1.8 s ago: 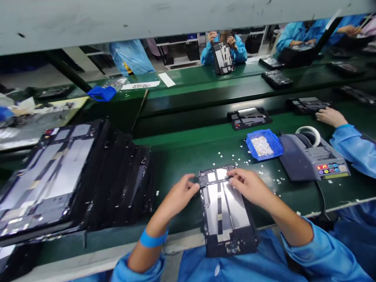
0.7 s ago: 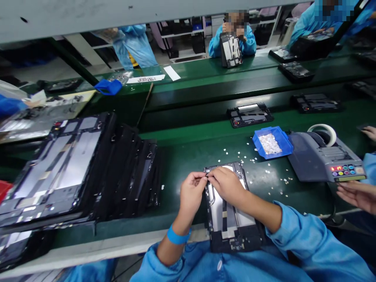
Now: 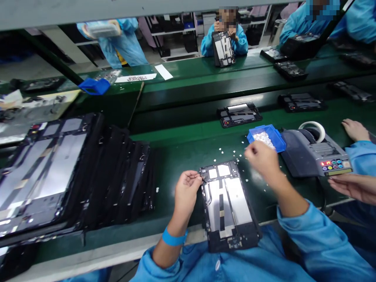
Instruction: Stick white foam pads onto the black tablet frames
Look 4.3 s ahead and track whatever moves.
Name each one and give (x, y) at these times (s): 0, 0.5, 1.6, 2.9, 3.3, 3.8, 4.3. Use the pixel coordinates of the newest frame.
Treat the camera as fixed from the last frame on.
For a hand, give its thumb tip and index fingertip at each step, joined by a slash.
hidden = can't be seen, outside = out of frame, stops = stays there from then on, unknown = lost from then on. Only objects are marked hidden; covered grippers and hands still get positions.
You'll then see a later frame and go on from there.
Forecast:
left hand: (201, 176)/(197, 174) (201, 177)/(195, 174) (192, 181)/(192, 177) (197, 178)/(203, 172) (195, 178)/(203, 172) (196, 178)/(204, 172) (197, 172)/(199, 168)
right hand: (248, 151)/(247, 155) (207, 178)/(207, 181) (209, 167)/(211, 172) (205, 166)/(210, 170) (209, 168)/(206, 169) (211, 176)/(204, 173) (213, 177)/(204, 175)

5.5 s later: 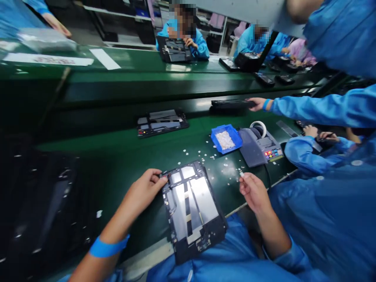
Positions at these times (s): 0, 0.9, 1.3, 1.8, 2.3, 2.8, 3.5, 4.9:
left hand: (166, 178)/(161, 176) (157, 193)/(160, 195) (159, 190)/(162, 192) (161, 193)/(166, 195) (163, 195)/(169, 192) (162, 195)/(168, 192) (166, 177)/(168, 180) (168, 179)/(167, 174)
right hand: (243, 175)/(243, 177) (179, 179)/(171, 178) (177, 180)/(170, 178) (178, 180)/(171, 178) (178, 179)/(171, 177) (180, 178)/(171, 177) (180, 176)/(173, 177) (182, 175)/(171, 174)

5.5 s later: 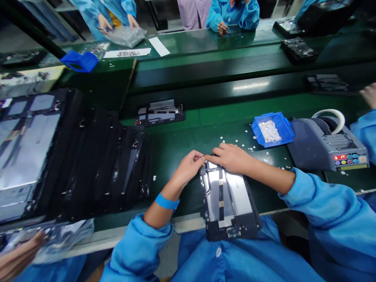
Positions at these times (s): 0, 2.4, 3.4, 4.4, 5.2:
black tablet frame with silver panel: (229, 197) (8, 144) stops
black tablet frame with silver panel: (160, 113) (151, 101) (229, 197) stops
right hand: (218, 160)/(206, 157) (172, 97)/(174, 101) (245, 202)/(239, 185) (208, 166)/(207, 166) (218, 165)/(215, 169)

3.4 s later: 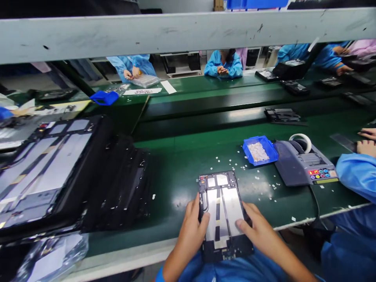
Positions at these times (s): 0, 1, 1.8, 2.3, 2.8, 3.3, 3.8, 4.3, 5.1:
left hand: (203, 212)/(199, 192) (201, 186)/(203, 184) (205, 189)/(208, 190) (201, 186)/(199, 187) (203, 187)/(203, 189) (197, 186)/(198, 187) (192, 189)/(196, 188) (196, 188)/(201, 182) (192, 185)/(200, 177)
right hand: (240, 220)/(235, 203) (205, 183)/(205, 183) (214, 183)/(212, 186) (237, 169)/(235, 170) (209, 185)/(208, 188) (253, 157)/(250, 160) (209, 178)/(211, 183) (209, 179)/(211, 184) (213, 189)/(205, 186)

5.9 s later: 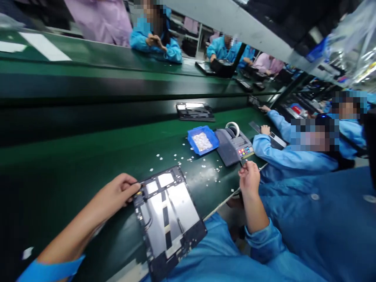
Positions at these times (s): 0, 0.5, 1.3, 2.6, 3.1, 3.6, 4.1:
left hand: (142, 185)/(136, 186) (126, 186)/(122, 187) (123, 206)/(124, 213) (140, 188)/(141, 194) (140, 187)/(141, 192) (139, 189)/(138, 189) (141, 194)/(136, 186)
right hand: (245, 162)/(244, 165) (244, 161)/(245, 166) (162, 186)/(154, 188) (155, 186)/(147, 188) (155, 186)/(147, 188) (156, 186)/(150, 187) (157, 188)/(146, 187)

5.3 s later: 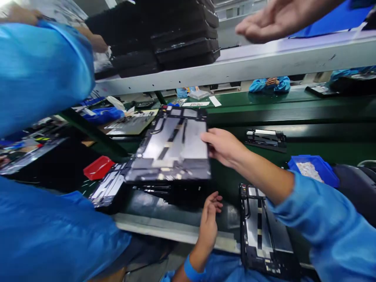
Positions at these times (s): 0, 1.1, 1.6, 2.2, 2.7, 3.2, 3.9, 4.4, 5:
black tablet frame with silver panel: (172, 145) (157, 143) stops
black tablet frame with silver panel: (266, 139) (260, 135) (253, 134) (261, 191) (272, 226) (269, 223) stops
left hand: (209, 201)/(215, 194) (239, 185)/(237, 177) (231, 175)/(228, 172) (244, 179)/(239, 172) (246, 208)/(244, 197) (240, 193)/(245, 185) (244, 192)/(246, 191) (244, 193)/(245, 195) (244, 196)/(246, 197)
right hand: (199, 139)/(204, 140) (272, 151)/(274, 147) (266, 132)/(265, 134) (300, 203)/(289, 183) (291, 238)/(286, 227) (289, 219)/(282, 211) (248, 187)/(246, 189) (248, 193)/(246, 195) (251, 192)/(250, 197)

